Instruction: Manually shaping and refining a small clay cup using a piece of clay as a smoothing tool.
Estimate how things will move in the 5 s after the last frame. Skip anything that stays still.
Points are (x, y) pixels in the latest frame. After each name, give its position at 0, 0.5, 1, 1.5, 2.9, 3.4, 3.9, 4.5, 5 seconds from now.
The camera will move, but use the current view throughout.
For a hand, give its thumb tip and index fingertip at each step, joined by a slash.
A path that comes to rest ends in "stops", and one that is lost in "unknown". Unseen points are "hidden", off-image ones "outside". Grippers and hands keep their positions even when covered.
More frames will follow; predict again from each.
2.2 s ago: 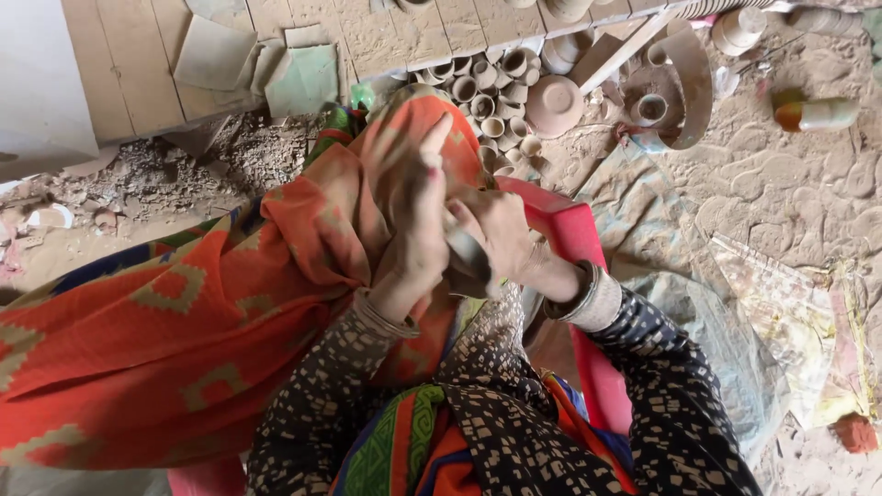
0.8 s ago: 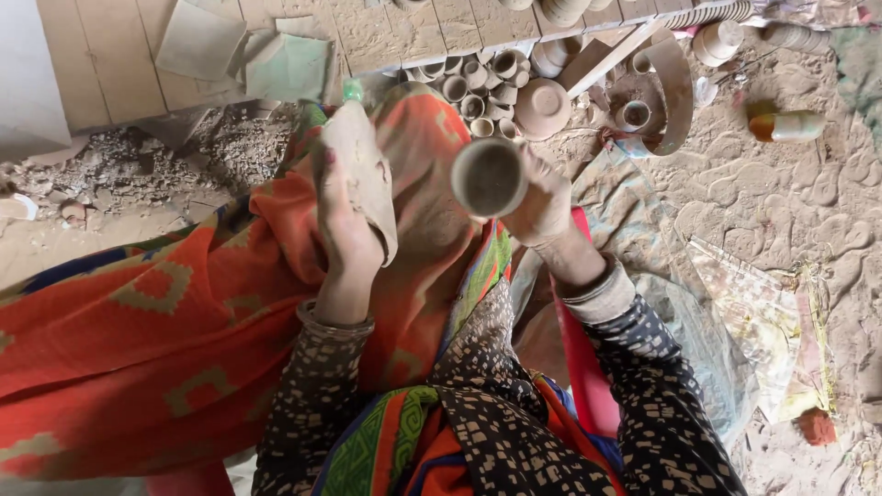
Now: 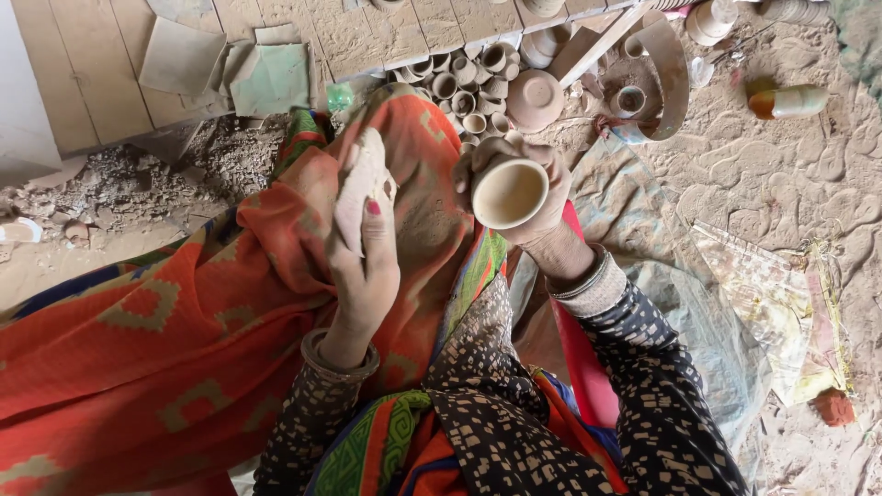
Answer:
flat clay-coloured smoothing piece: (362, 190) (450, 220) (440, 228) (421, 226) (408, 222) (392, 217) (378, 230) (435, 236) (376, 233)
small ribbed clay cup: (510, 193) (501, 191) (493, 183) (481, 184) (483, 191) (494, 183) (482, 188) (494, 187) (519, 189)
left hand: (376, 204)/(361, 158) (528, 256)/(527, 206) (507, 237)/(512, 201) (496, 235)/(502, 207) (476, 244)/(480, 211) (412, 234)/(429, 197) (479, 248)/(484, 213) (428, 248)/(447, 234) (381, 239)/(387, 214)
right hand: (537, 145)/(481, 169) (522, 172)/(480, 171) (526, 154)/(481, 167) (490, 165)/(474, 159) (484, 170)/(477, 159) (511, 152)/(488, 153) (492, 171)/(486, 167) (489, 171)/(483, 158) (548, 150)/(487, 178)

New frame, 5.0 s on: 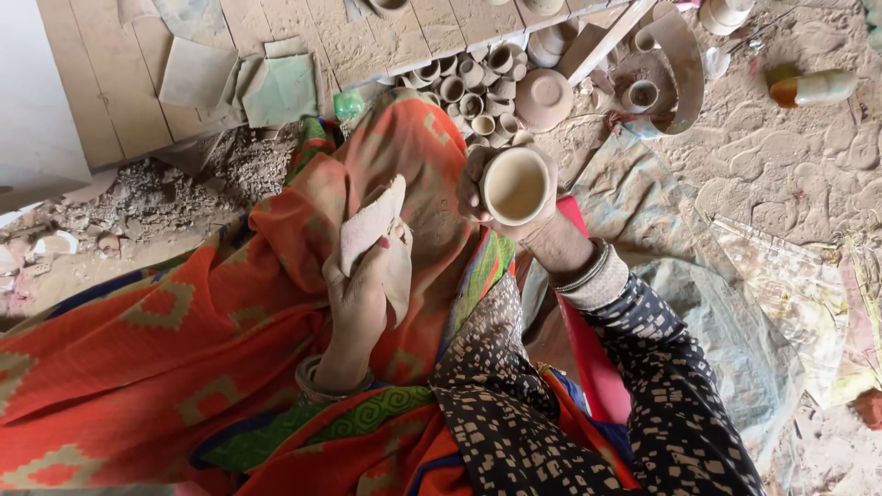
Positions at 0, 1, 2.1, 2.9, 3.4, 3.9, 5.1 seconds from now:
flat clay-coloured smoothing piece: (378, 237) (439, 238) (457, 222) (439, 228) (376, 218) (367, 216) (393, 194)
small ribbed clay cup: (515, 186) (476, 200) (466, 188) (461, 215) (474, 182) (472, 191) (415, 232)
left hand: (382, 243)/(388, 219) (489, 238)/(485, 200) (469, 224)/(466, 200) (465, 229)/(458, 214) (446, 232)/(453, 206) (358, 201)/(348, 181) (357, 194)/(384, 154)
right hand: (542, 145)/(483, 178) (483, 187)/(461, 178) (481, 159)/(450, 166) (472, 166)/(448, 192) (505, 148)/(457, 172) (505, 151)/(464, 173) (431, 265)/(422, 212)

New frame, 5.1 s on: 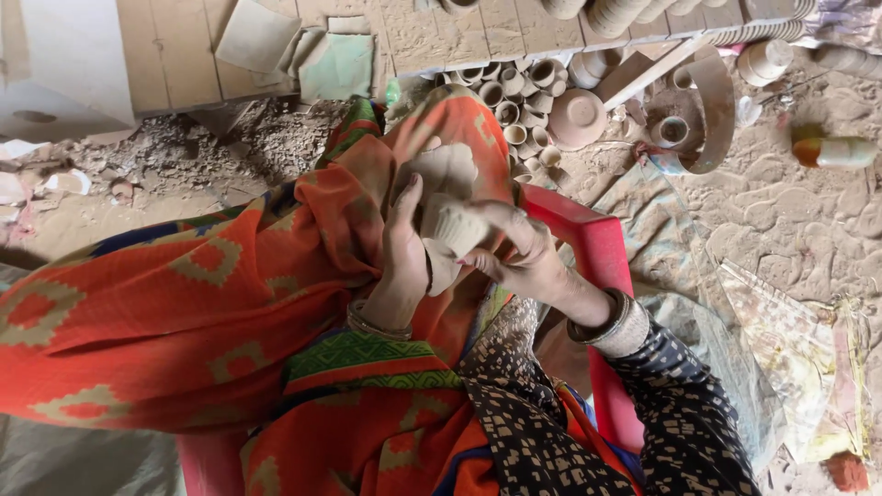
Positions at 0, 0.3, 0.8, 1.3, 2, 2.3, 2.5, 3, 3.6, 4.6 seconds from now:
flat clay-coloured smoothing piece: (444, 186) (418, 200) (431, 204) (413, 216) (407, 225) (404, 229) (399, 228) (415, 198) (448, 261) (441, 207)
small ribbed clay cup: (458, 227) (478, 204) (484, 192) (494, 195) (497, 193) (495, 194) (489, 199) (471, 213) (480, 204) (494, 182)
left hand: (410, 180)/(442, 145) (397, 184)/(419, 145) (428, 198)/(436, 150) (490, 225)/(487, 177) (492, 212)/(489, 175) (494, 214)/(489, 178) (491, 211)/(483, 176) (409, 180)/(428, 166) (432, 204)/(454, 194) (486, 208)/(469, 156)
right hand: (466, 263)/(470, 209) (481, 244)/(483, 213) (489, 231)/(488, 205) (491, 223)/(488, 200) (502, 215)/(495, 206) (503, 214)/(491, 186) (500, 219)/(488, 196) (488, 241)/(478, 220) (489, 238)/(483, 221) (494, 216)/(498, 210)

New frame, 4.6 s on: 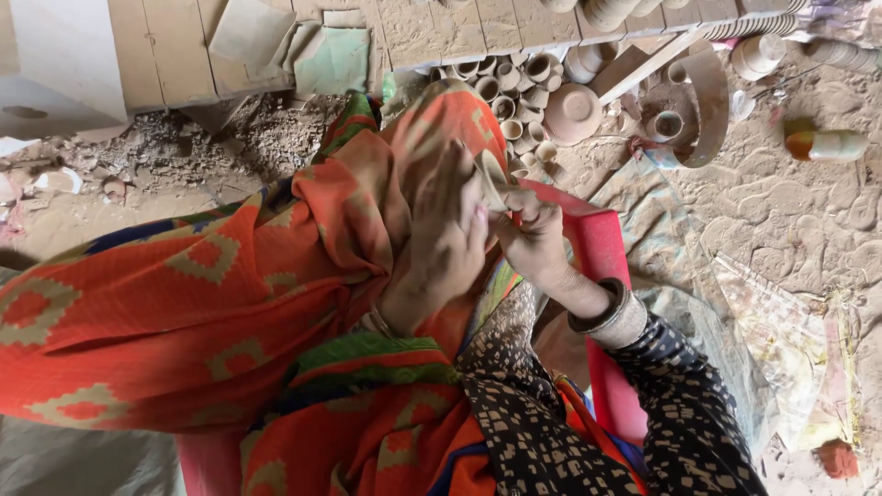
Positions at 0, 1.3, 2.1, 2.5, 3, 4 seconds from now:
flat clay-coloured smoothing piece: (438, 207) (409, 218) (454, 249) (422, 198) (438, 204) (437, 195)
left hand: (483, 207)/(466, 156) (482, 236)/(480, 185) (429, 198)/(459, 189) (423, 205)/(430, 176) (468, 207)/(466, 166) (459, 214)/(463, 177)
right hand: (491, 216)/(495, 210) (503, 220)/(497, 197) (485, 230)/(479, 201) (490, 224)/(487, 201) (485, 224)/(483, 208) (488, 229)/(484, 209)

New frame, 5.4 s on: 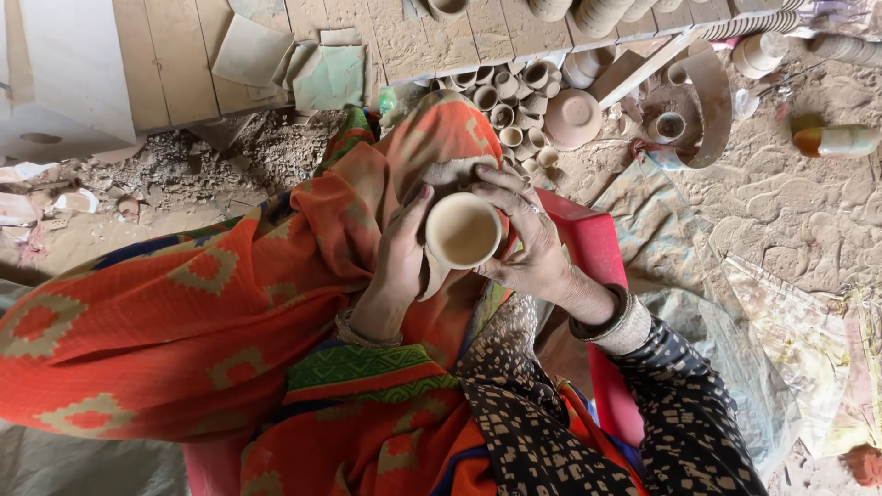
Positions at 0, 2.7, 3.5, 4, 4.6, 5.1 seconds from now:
flat clay-coloured smoothing piece: (438, 220) hidden outside (364, 13) (336, 69) outside
right hand: (467, 260)/(480, 192) (583, 21)/outside (538, 196)/(530, 176) (564, 185)/(551, 174) (515, 142)/(487, 107) (508, 123)/(497, 116)

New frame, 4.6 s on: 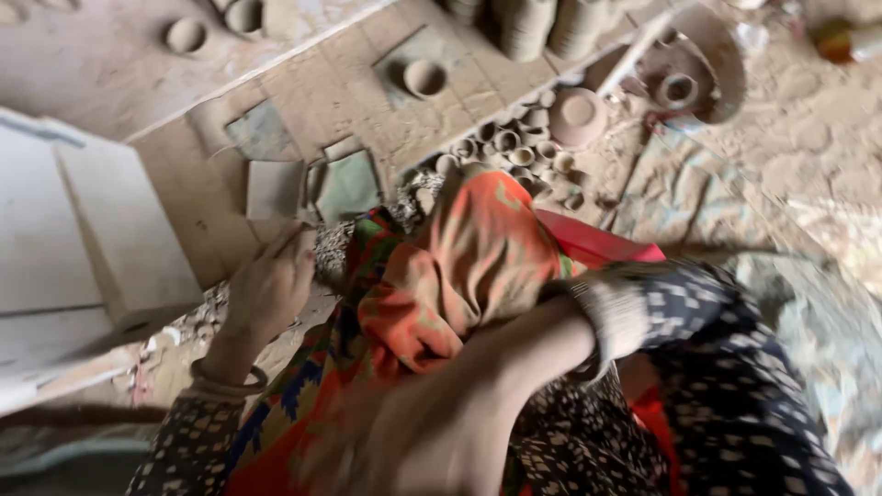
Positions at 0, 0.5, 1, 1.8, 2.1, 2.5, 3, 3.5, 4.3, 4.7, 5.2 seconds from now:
flat clay-coloured smoothing piece: (296, 245) (244, 198) (198, 57) (267, 167) (378, 183) (374, 177) (371, 166) (342, 145) (273, 134) (275, 57) (380, 158)
small ribbed clay cup: (185, 36) (185, 36) (188, 45) (367, 144) (442, 147) (458, 148) (453, 165) hidden hidden hidden hidden
small ribbed clay cup: (284, 17) (284, 17) (284, 17) (284, 17) (284, 17) (284, 17) (284, 17) hidden hidden (282, 42) (451, 143)
left hand: (303, 248)/(306, 221) (243, 184)/(254, 181) (230, 53)/(225, 65) (333, 163)/(321, 136) (372, 165)/(396, 154) (370, 148)/(399, 142) (346, 144)/(374, 125) (313, 127)/(340, 105) (268, 118)/(276, 113) (263, 23)/(270, 27) (361, 109)/(387, 110)
right hand: (454, 277)/(420, 250) (474, 205)/(464, 198) (457, 200)/(448, 172) (442, 156)/(437, 132) (466, 141)/(442, 127) (480, 142)/(462, 124) (472, 164)/(461, 147) (531, 159)/(531, 163) (475, 215)/(465, 179) (482, 223)/(477, 187) (478, 124)/(458, 110)

